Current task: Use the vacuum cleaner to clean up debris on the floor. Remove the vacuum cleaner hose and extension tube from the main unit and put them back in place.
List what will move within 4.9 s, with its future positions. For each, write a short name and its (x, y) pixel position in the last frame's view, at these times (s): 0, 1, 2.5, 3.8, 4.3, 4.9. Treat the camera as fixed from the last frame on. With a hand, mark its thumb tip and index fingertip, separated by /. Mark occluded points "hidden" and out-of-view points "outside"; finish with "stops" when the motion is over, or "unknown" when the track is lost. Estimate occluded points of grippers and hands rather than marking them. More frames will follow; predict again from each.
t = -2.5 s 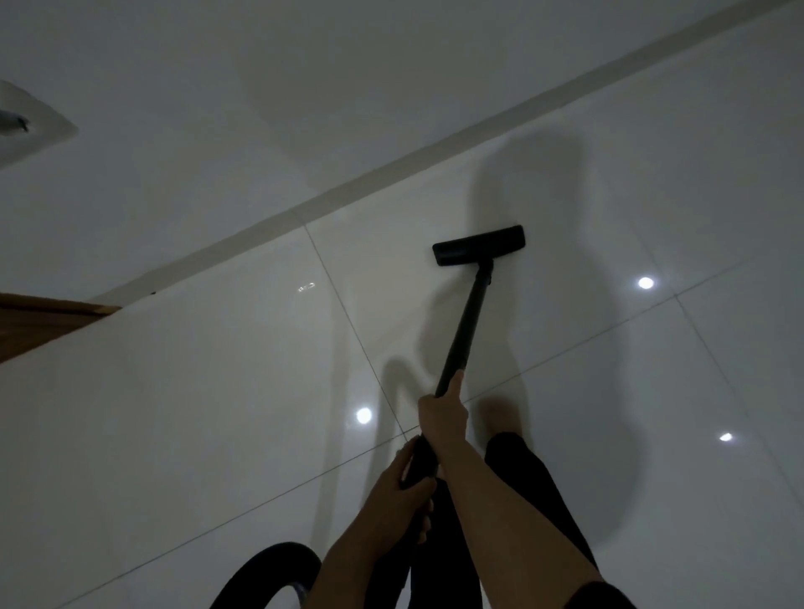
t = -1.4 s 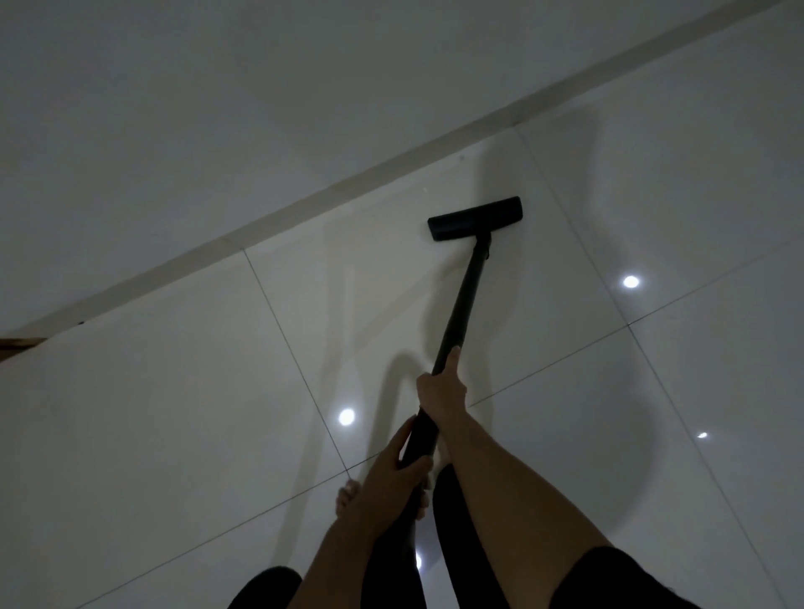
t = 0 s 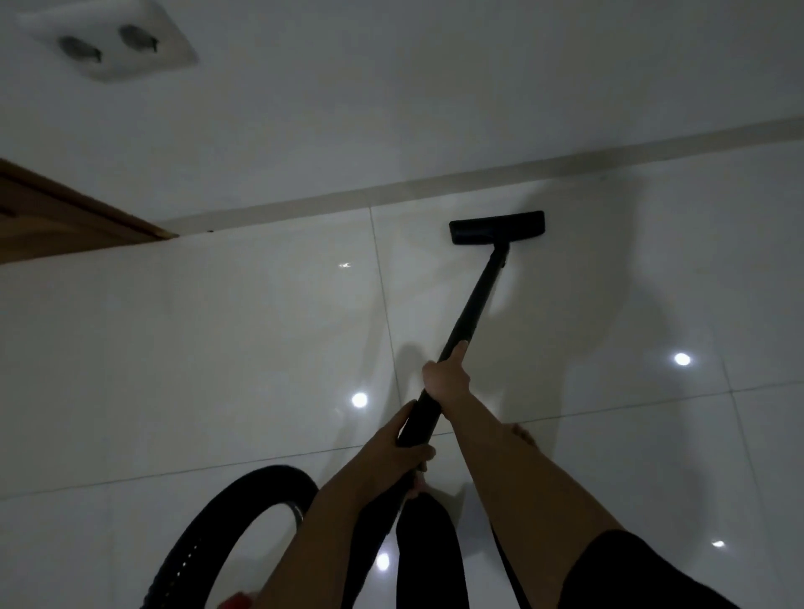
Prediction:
black vacuum wand with hose and floor nozzle: (440, 380) (281, 502) outside outside outside outside
left hand: (434, 449)/(425, 397) (263, 520)/(262, 505) outside outside outside outside
right hand: (431, 368)/(466, 338) (292, 506)/(277, 463) outside outside outside outside

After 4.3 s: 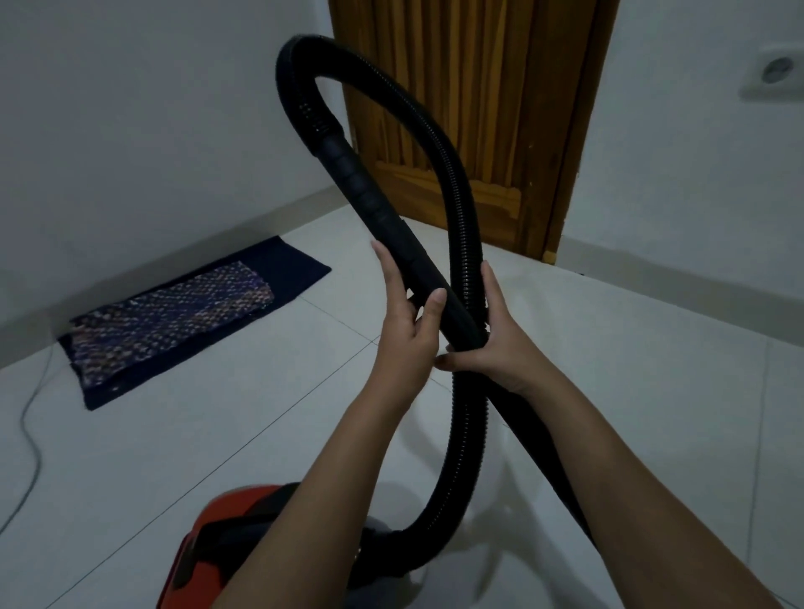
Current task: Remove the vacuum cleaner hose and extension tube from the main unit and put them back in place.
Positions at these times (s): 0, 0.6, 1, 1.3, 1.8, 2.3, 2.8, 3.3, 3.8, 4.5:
black vacuum wand with hose and floor nozzle: (450, 314) (340, 324) (272, 362) (251, 384) (242, 401) (259, 390) (273, 383) (273, 391) (255, 385) outside
red and black vacuum cleaner body: (251, 546) (251, 546) (251, 546) (251, 546) (251, 546) (251, 546) (251, 546) (256, 606) outside outside
left hand: (441, 287)/(379, 236) (230, 442)/(228, 415) (175, 538)/(185, 529) (187, 538)/(185, 532) (188, 544)/(186, 534) (188, 542)/(187, 536) (194, 509)/(214, 504) (267, 554)/(278, 501) (275, 558)/(281, 517) outside/(18, 235)
right hand: (428, 363)/(476, 257) (355, 371)/(368, 265) (306, 402)/(284, 299) (291, 418)/(257, 320) (286, 431)/(248, 336) (297, 424)/(266, 328) (313, 422)/(284, 327) (318, 433)/(288, 333) (303, 422)/(263, 327) outside

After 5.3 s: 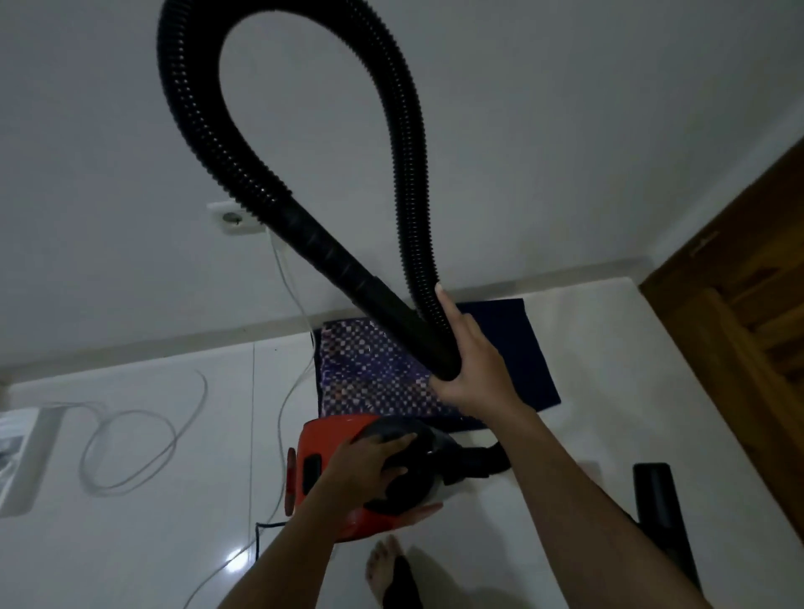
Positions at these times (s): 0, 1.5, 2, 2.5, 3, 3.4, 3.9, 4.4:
black vacuum wand with hose and floor nozzle: (408, 329) (408, 254) (404, 253) (425, 256) (448, 247) (464, 218) (449, 216) (433, 211)
red and black vacuum cleaner body: (371, 475) (390, 357) (397, 355) stops
left hand: (405, 464)/(417, 428) (392, 332)/(394, 313) (382, 291)/(382, 277) (406, 228)/(398, 207) (439, 212)/(428, 189) (473, 172)/(462, 130) (460, 169)/(443, 127) (439, 176)/(421, 132)
right hand: (426, 370)/(441, 282) (413, 271)/(432, 231) (411, 272)/(431, 234) (425, 269)/(457, 237) (439, 259)/(471, 238) (447, 234)/(477, 212) (437, 227)/(460, 205) (422, 220)/(447, 194)

